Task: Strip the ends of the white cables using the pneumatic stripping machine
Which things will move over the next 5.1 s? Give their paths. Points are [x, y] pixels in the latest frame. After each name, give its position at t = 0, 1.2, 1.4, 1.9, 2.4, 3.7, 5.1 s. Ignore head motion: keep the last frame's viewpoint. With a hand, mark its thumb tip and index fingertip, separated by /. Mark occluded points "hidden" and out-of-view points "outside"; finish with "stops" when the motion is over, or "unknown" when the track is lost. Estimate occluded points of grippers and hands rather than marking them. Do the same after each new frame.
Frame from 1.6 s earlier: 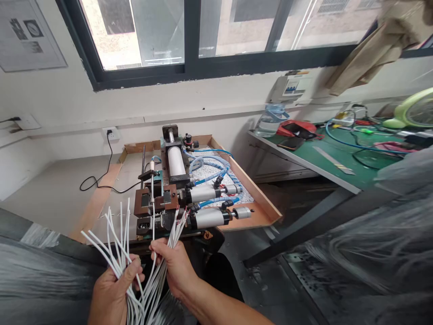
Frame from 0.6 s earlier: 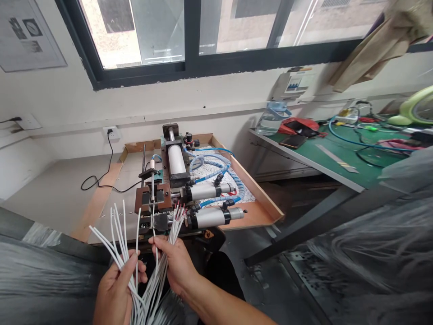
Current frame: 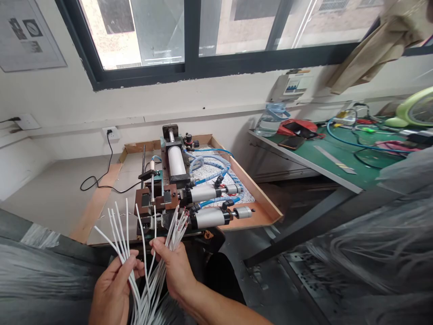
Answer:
small bunch of white cables: [126, 258] [127, 259] [127, 261] [128, 260] [130, 259] [134, 259] [134, 257]
bunch of stripped white cables: [166, 257] [165, 256] [162, 257] [168, 256] [161, 257] [166, 252] [161, 274]
left hand: [132, 257]/[135, 251] [135, 257]/[136, 251] [137, 259]/[136, 254] [138, 257]/[138, 253] [141, 257]/[144, 252] [143, 261]/[138, 255] [141, 260]/[145, 254]
right hand: [156, 240]/[154, 243] [156, 234]/[155, 241] [150, 238]/[148, 244] [156, 241]/[153, 247] [149, 245]/[147, 253] [156, 236]/[154, 243] [142, 279]/[138, 278]

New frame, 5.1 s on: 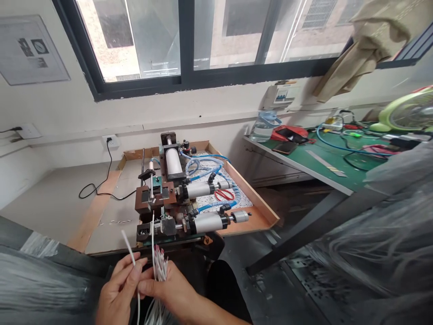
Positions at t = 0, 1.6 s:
right hand: [142, 285]/[138, 285] [158, 256]/[159, 265]

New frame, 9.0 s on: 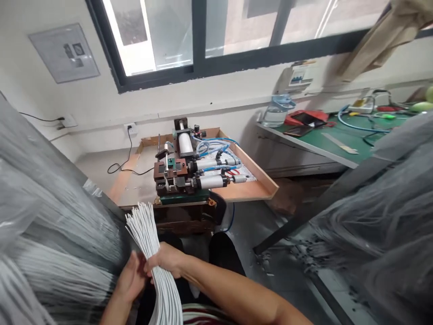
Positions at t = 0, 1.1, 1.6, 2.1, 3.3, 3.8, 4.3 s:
thick bundle of white cables: [156, 260] [147, 218] [143, 207] [145, 204] [149, 202] stops
bunch of stripped white cables: hidden hidden [170, 203] [173, 201] [176, 202] [182, 202] [180, 202]
left hand: [141, 249]/[153, 245] [157, 223]/[156, 219] [157, 212]/[155, 212] [159, 208]/[155, 208] [163, 206]/[160, 206] [161, 206]/[159, 208] [164, 204]/[160, 204]
right hand: [146, 271]/[146, 262] [162, 220]/[157, 216] [169, 197]/[168, 205] [172, 193]/[171, 197] [164, 195]/[164, 202] [171, 194]/[173, 202] [167, 197]/[167, 203]

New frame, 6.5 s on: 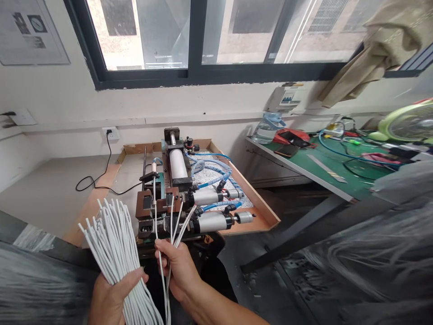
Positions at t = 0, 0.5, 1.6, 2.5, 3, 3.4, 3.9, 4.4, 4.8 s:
thick bundle of white cables: [120, 260] [122, 259] [114, 254] [125, 259] [121, 260] [126, 263] [120, 259] stops
left hand: [140, 266]/[137, 268] [142, 269]/[141, 262] [135, 259]/[131, 255] [146, 272]/[142, 254] [141, 270]/[136, 266] [150, 277]/[144, 255] [142, 266]/[136, 258] [144, 270]/[141, 263] [142, 267]/[136, 259]
right hand: [158, 240]/[160, 252] [155, 249]/[151, 256] [158, 241]/[161, 250] [157, 253]/[157, 260] [158, 253]/[163, 257] [150, 262]/[152, 266] [158, 244]/[160, 255] stops

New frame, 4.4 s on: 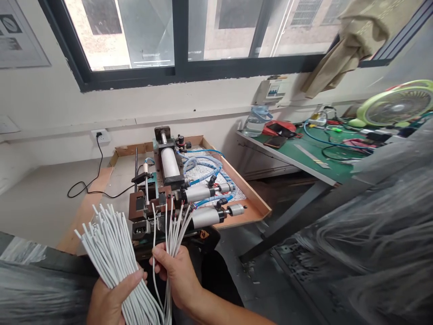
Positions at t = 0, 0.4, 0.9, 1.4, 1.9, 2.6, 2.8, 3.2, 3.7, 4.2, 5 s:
bunch of stripped white cables: [170, 255] [169, 251] [160, 257] [170, 251] [164, 250] [169, 247] [167, 247] [169, 253] [167, 249] [170, 250] [170, 252]
left hand: [140, 271]/[138, 265] [138, 269]/[133, 261] [144, 271]/[141, 256] [139, 269]/[135, 261] [143, 269]/[136, 257] [140, 265]/[135, 256] [141, 267]/[136, 260] [144, 267]/[142, 256] [142, 267]/[137, 257] [139, 264]/[138, 256] [142, 265]/[139, 253]
right hand: [155, 248]/[154, 256] [155, 246]/[157, 255] [142, 261]/[145, 265] [156, 246]/[153, 251] [146, 250]/[147, 255] [155, 239]/[154, 243] [153, 240]/[152, 248] [154, 249]/[154, 257] [151, 246]/[154, 254] [154, 242]/[152, 249] [154, 249]/[154, 256]

